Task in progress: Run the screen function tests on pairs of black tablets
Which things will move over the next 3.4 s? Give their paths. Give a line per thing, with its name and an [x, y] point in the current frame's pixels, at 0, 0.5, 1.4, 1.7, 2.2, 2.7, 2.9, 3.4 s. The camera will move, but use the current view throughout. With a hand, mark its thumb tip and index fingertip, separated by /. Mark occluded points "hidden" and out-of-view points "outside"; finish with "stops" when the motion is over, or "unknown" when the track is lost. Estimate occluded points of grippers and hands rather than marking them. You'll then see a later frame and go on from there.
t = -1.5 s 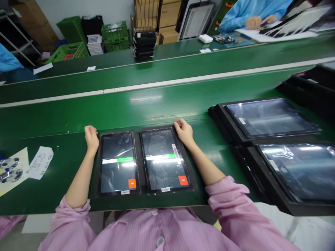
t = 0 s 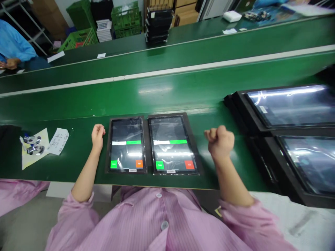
left hand: [104, 127]/[103, 129] [105, 176]/[102, 165] [144, 129]/[143, 121] [144, 129]/[143, 123] [142, 129]/[145, 121] [145, 132]/[147, 123] stops
right hand: [218, 127]/[218, 142] [177, 174]/[169, 166] [196, 120]/[185, 122] [196, 120]/[184, 123] [196, 120]/[184, 122] [195, 119]/[183, 122] [196, 119]/[183, 122] [199, 118]/[186, 123]

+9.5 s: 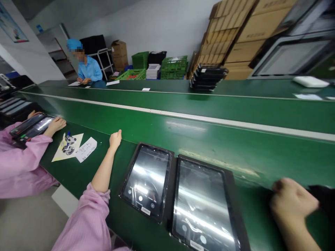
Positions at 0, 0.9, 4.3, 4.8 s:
left hand: [120, 130]/[121, 139] [141, 140]/[145, 138] [139, 134]/[145, 135] [134, 136]/[128, 130]

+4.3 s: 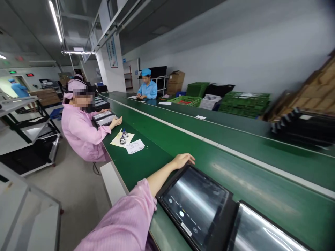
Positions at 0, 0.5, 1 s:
left hand: [188, 155]/[193, 159] [180, 154]/[175, 146] [180, 154]/[171, 146]

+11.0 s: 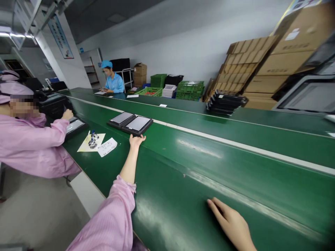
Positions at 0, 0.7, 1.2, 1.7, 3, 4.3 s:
black tray holding two tablets: [130, 123] [142, 131] [175, 181] [185, 225] stops
left hand: [132, 134]/[136, 132] [151, 144]/[142, 140] [183, 249]/[176, 221] [131, 171]/[135, 167] [137, 180]/[138, 165] [133, 184]/[140, 176]
right hand: [207, 201]/[210, 211] [211, 198]/[209, 200] [211, 220]/[210, 213] outside unknown

